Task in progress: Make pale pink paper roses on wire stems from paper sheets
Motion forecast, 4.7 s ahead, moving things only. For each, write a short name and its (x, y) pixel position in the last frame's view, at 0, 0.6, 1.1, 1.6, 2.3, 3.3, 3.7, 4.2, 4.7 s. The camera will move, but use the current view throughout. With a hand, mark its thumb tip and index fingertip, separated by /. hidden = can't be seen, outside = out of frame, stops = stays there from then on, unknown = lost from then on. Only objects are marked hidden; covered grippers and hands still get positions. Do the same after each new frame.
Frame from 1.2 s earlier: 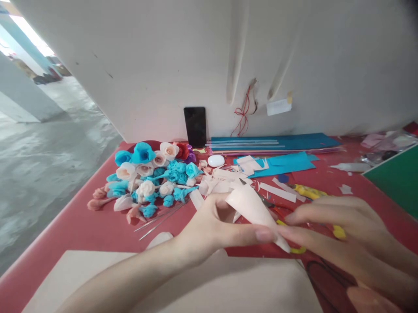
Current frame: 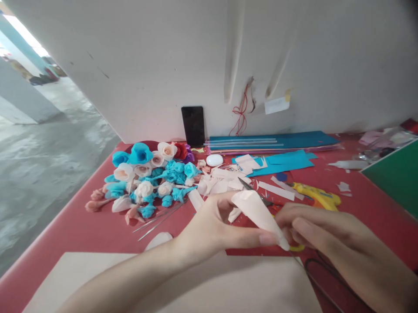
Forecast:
pale pink paper rose on wire stem: (257, 213) (271, 208) (249, 180) (246, 182) (285, 245) (266, 247) (267, 247) (264, 235) (253, 209)
left hand: (282, 242)/(280, 234) (277, 237)/(280, 227) (253, 196)/(254, 195) (259, 201)/(251, 197) (276, 244)/(265, 223) (280, 250)/(279, 236) (302, 304)/(277, 282) (214, 221)/(225, 222) (187, 255)/(196, 253)
right hand: (268, 235)/(272, 244) (267, 240)/(269, 248) (274, 211)/(265, 224) (294, 176)/(294, 170) (253, 223)/(257, 241) (279, 221)/(263, 216) (284, 219)/(263, 214) (281, 220)/(263, 212) (256, 224)/(263, 237)

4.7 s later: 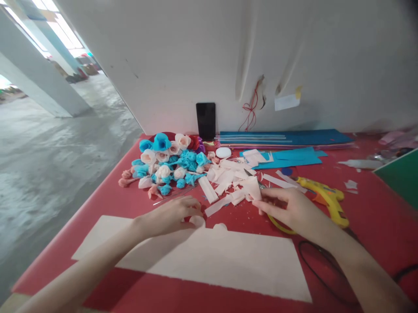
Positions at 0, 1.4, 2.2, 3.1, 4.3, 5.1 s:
pale pink paper rose on wire stem: (252, 189) (258, 197) (255, 196) (256, 197) (267, 205) (303, 189)
pale pink paper petal: (197, 223) (197, 223) (200, 224) (200, 227) (199, 223) (260, 182)
left hand: (196, 223)/(204, 223) (171, 211)/(182, 213) (196, 220)/(200, 219) (195, 224)/(198, 228) (191, 214)/(194, 220) (261, 193)/(266, 170)
right hand: (253, 199)/(259, 212) (254, 207)/(255, 214) (254, 207)/(265, 217) (254, 209)/(256, 215) (261, 209)/(256, 214) (276, 206)/(270, 197)

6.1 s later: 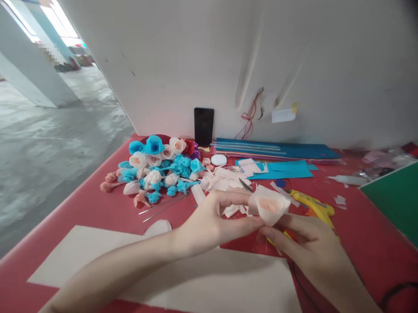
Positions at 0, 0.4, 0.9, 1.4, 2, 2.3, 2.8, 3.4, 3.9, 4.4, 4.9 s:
pale pink paper rose on wire stem: (270, 209) (266, 209) (262, 202) (275, 200) (268, 212) (259, 224) (263, 245) (258, 231) (259, 229) (262, 233) (259, 234)
pale pink paper petal: (257, 200) (256, 199) (275, 205) (285, 207) (282, 222) (271, 228) (271, 247) (268, 234) (269, 231) (272, 233) (270, 237)
left hand: (266, 222)/(277, 232) (270, 225)/(276, 229) (268, 216)/(275, 219) (250, 190)/(273, 193) (275, 243)/(274, 232) (271, 253)/(279, 212) (264, 254)/(276, 261) (253, 240)/(269, 251) (259, 238)/(266, 244) (265, 237)/(271, 245) (267, 246)/(273, 250)
right hand: (258, 226)/(250, 228) (256, 224)/(250, 228) (264, 225)/(273, 239) (269, 222)/(268, 234) (265, 240)/(274, 255) (267, 249)/(279, 260) (269, 260)/(282, 269) (266, 247)/(272, 263) (266, 241)/(271, 266) (271, 244)/(282, 271) (275, 250)/(279, 277)

